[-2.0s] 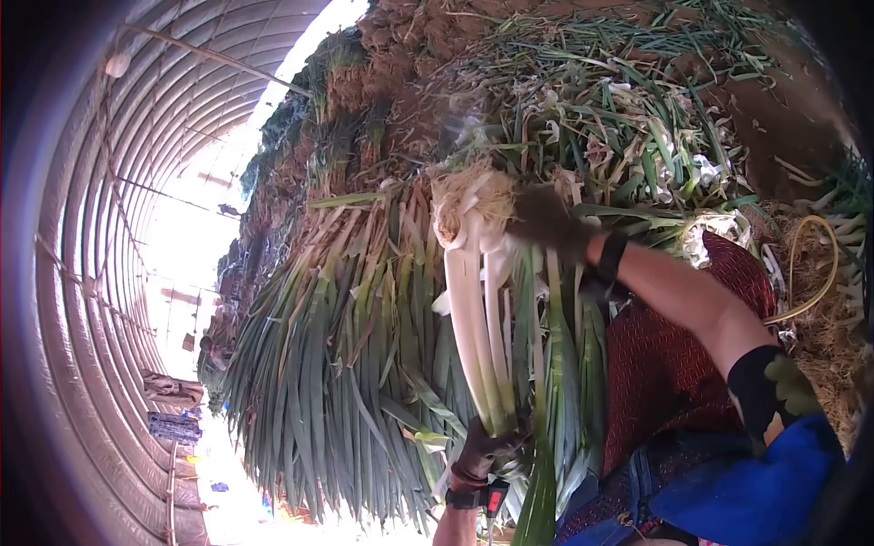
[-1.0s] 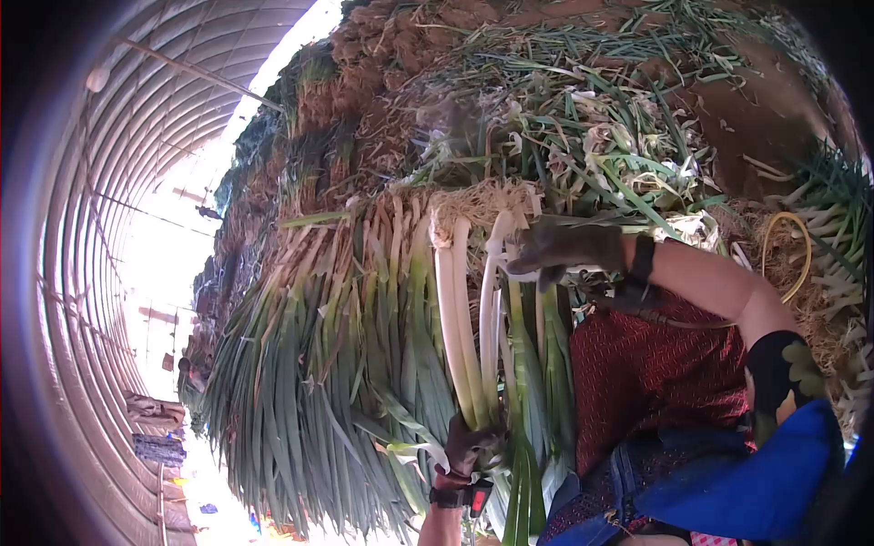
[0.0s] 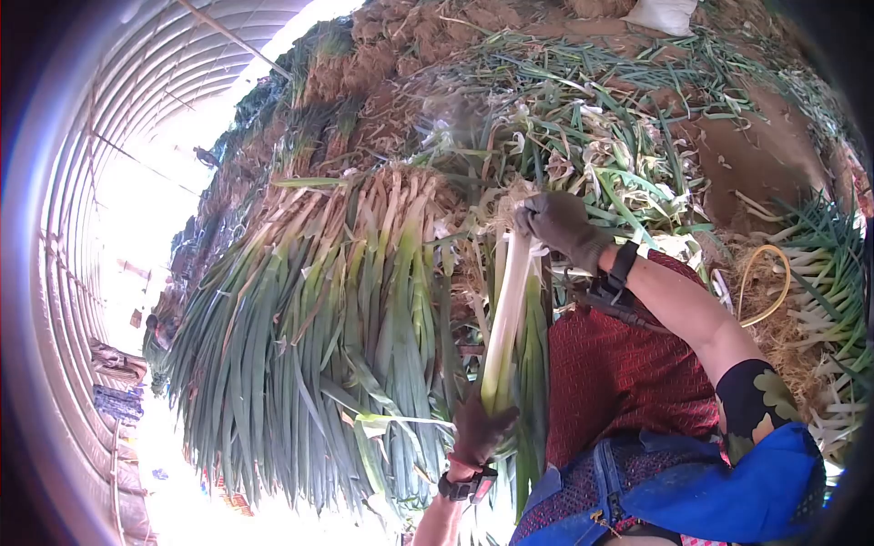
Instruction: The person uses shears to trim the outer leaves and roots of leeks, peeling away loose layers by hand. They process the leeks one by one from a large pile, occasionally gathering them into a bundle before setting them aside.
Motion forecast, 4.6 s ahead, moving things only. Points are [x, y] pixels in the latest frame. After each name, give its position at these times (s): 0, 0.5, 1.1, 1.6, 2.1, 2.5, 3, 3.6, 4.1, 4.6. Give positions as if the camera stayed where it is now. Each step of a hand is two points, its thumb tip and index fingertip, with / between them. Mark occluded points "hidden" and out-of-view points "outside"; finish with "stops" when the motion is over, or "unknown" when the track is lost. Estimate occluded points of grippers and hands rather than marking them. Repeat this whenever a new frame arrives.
first bunch of leeks: [500, 358] [487, 358] [579, 237] [778, 198] [813, 294] [778, 320] [861, 305] hidden hidden hidden
long green leek leaf: hidden hidden hidden hidden [782, 248] [692, 287] [503, 123] [287, 151] [388, 185] [388, 185]
left hand: [512, 411]/[498, 390] [496, 409]/[495, 387] [453, 403]/[457, 395] [474, 380]/[477, 365] [617, 294]/[607, 245] [746, 281]/[742, 255] [614, 175]/[608, 167] [438, 178]/[431, 174] [500, 349]/[493, 343] [493, 273]/[485, 266]
right hand: [527, 203]/[529, 212] [534, 278]/[503, 274] [595, 197]/[589, 189] [772, 222]/[770, 228] [804, 322]/[793, 320] [769, 359]/[761, 348] [850, 312]/[848, 297] [812, 278]/[811, 264] [629, 335]/[618, 314] [623, 333]/[615, 315]

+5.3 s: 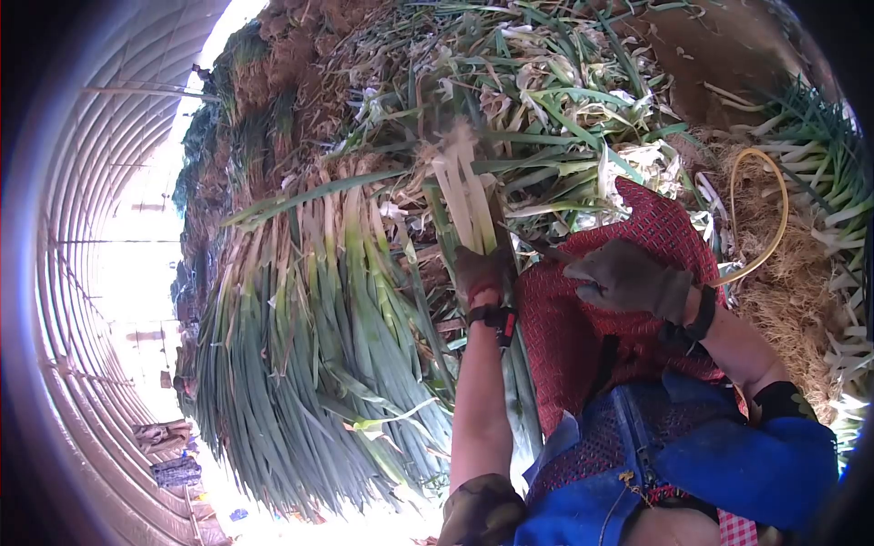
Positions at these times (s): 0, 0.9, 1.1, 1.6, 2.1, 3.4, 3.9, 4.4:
second bunch of leeks: [478, 243] [481, 241] [466, 244] [387, 357] [418, 400] [435, 373] [473, 384] [470, 391]
left hand: [495, 261]/[487, 254] [508, 271]/[500, 262] [484, 261]/[481, 253] [407, 392]/[417, 376] [462, 491]/[458, 438] [471, 465]/[452, 415] [494, 448]/[489, 407] [501, 432]/[493, 403]
right hand: [585, 294]/[573, 276] [583, 297]/[574, 277] [584, 295]/[579, 278] [528, 268]/[507, 187] [457, 246]/[456, 204] [484, 242]/[472, 148] [501, 139]/[494, 128] [489, 231]/[486, 191]

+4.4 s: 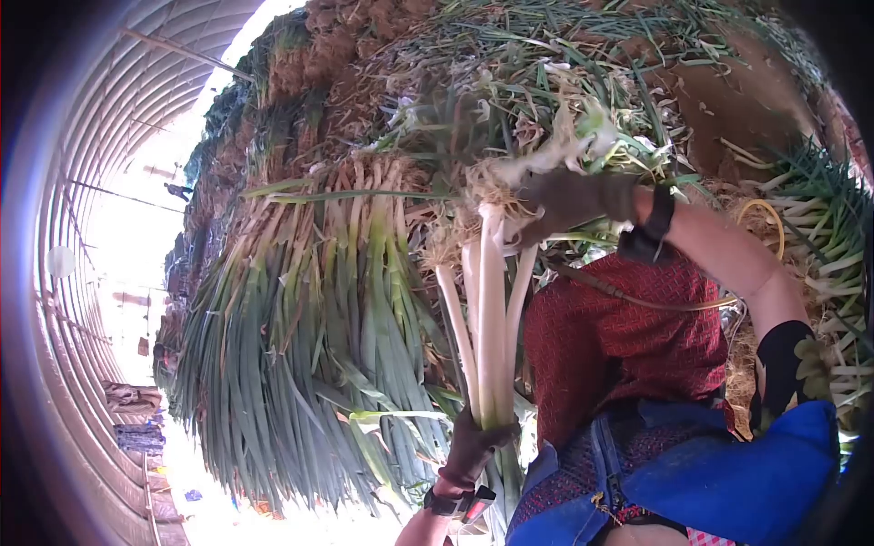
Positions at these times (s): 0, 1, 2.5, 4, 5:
second bunch of leeks: [492, 382] [524, 379] [551, 379] [753, 164] [867, 258]
left hand: [513, 429]/[506, 401] [537, 418]/[510, 395] [542, 419]/[518, 389] [369, 372]/[377, 358] [599, 325]/[599, 304]
right hand: [529, 235]/[528, 201] [557, 171]/[553, 152] [561, 207]/[554, 207] [766, 209]/[766, 188] [868, 301]/[853, 263]

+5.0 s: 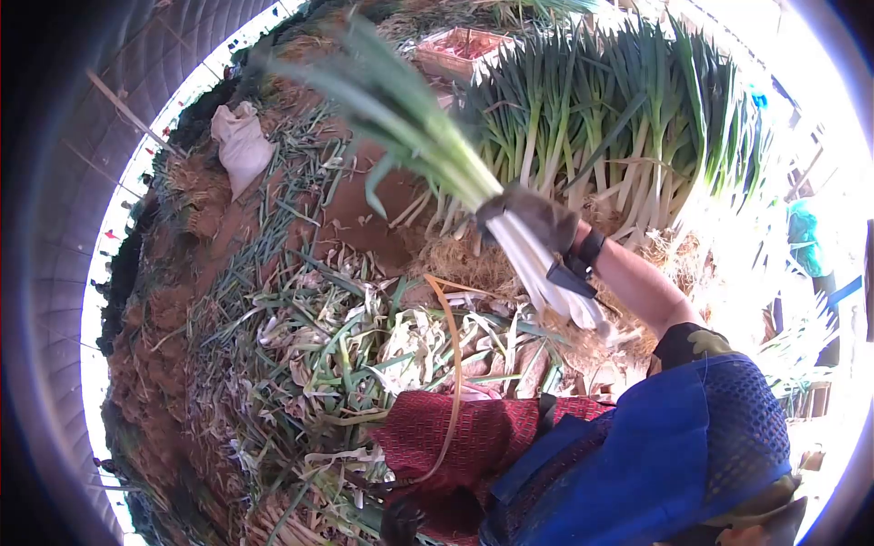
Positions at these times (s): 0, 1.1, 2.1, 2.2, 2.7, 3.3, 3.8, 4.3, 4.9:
metal trimming tool with yellow hose: [376, 487] [376, 487] [302, 515] [313, 525] [325, 530] [322, 489] [340, 482] [325, 457] [332, 500]
long green leek leaf: [268, 544] [268, 544] [268, 544] [268, 544] [268, 544] [268, 544] [268, 544] [207, 453] hidden
handful of loose leek leaves: hidden hidden [378, 507] [378, 507] [378, 507] [378, 507] [364, 491] [201, 432] hidden
left hand: [410, 509]/[402, 495] outside [343, 528]/[346, 513] [329, 517]/[336, 502] [397, 508]/[390, 504] [385, 527]/outside [401, 503]/[369, 516] [184, 502]/[183, 492] outside
right hand: [519, 210]/[480, 212] [367, 400]/[348, 393] [350, 511]/[353, 500] [368, 514]/[357, 500] outside/[322, 524] [351, 508]/[353, 502] [372, 489]/[381, 491] [352, 480]/[345, 479] [357, 502]/[343, 507]

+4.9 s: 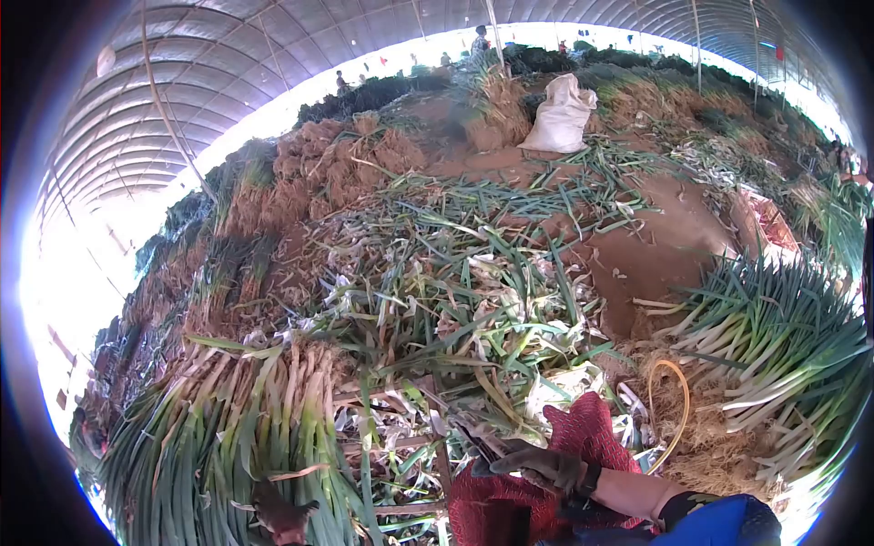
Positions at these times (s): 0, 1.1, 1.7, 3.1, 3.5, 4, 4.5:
metal trimming tool with yellow hose: [475, 440] [469, 452] [462, 445] [422, 517] [392, 476] [412, 455] [400, 516]
third bunch of leeks: [294, 444] [292, 456] [320, 468] [347, 483] [345, 491] [366, 492] [340, 480]
left hand: [300, 491]/[257, 466] [279, 522]/[266, 510] [349, 539]/[329, 531] [377, 534]/[359, 517] [388, 544]/[358, 527] [411, 530]/[388, 520] [340, 522]/[341, 505]
right hand: [529, 470]/[483, 456] [489, 474]/[468, 457] [494, 488]/[470, 460] [443, 534]/[420, 501] [408, 502]/[388, 474] [430, 499]/[408, 453] [427, 534]/[397, 501]

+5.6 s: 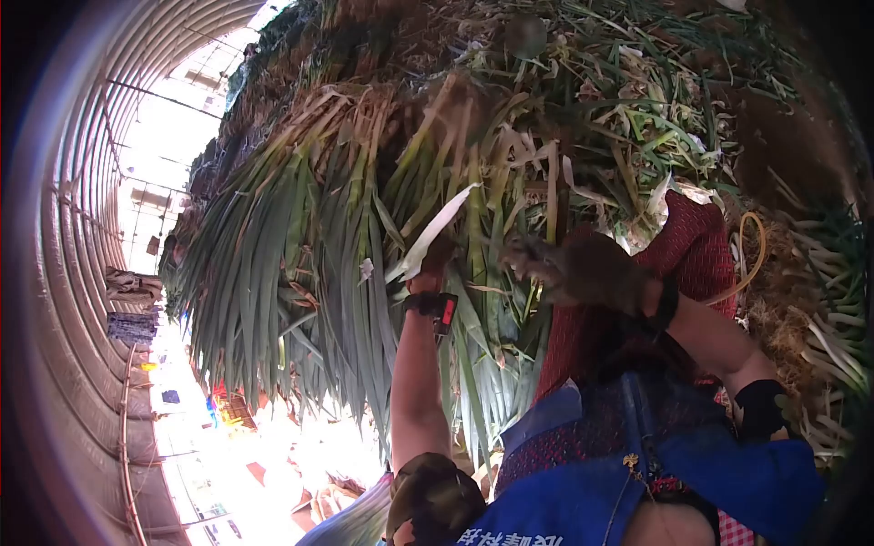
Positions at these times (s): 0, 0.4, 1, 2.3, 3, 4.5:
metal trimming tool with yellow hose: [530, 262] [520, 263] [523, 239] [533, 248] [535, 203] [532, 184]
third bunch of leeks: [457, 205] [453, 217] [450, 221] [482, 226] [480, 202] [487, 218]
left hand: [456, 244]/[447, 228] [449, 261]/[444, 240] [450, 292]/[443, 293] [514, 307]/[489, 280] [488, 238]/[477, 211] [508, 270]/[490, 257]
right hand: [551, 292]/[528, 239] [550, 281]/[508, 245] [525, 257]/[497, 227] [547, 268]/[537, 224] [547, 230]/[537, 185] [546, 198]/[544, 167]

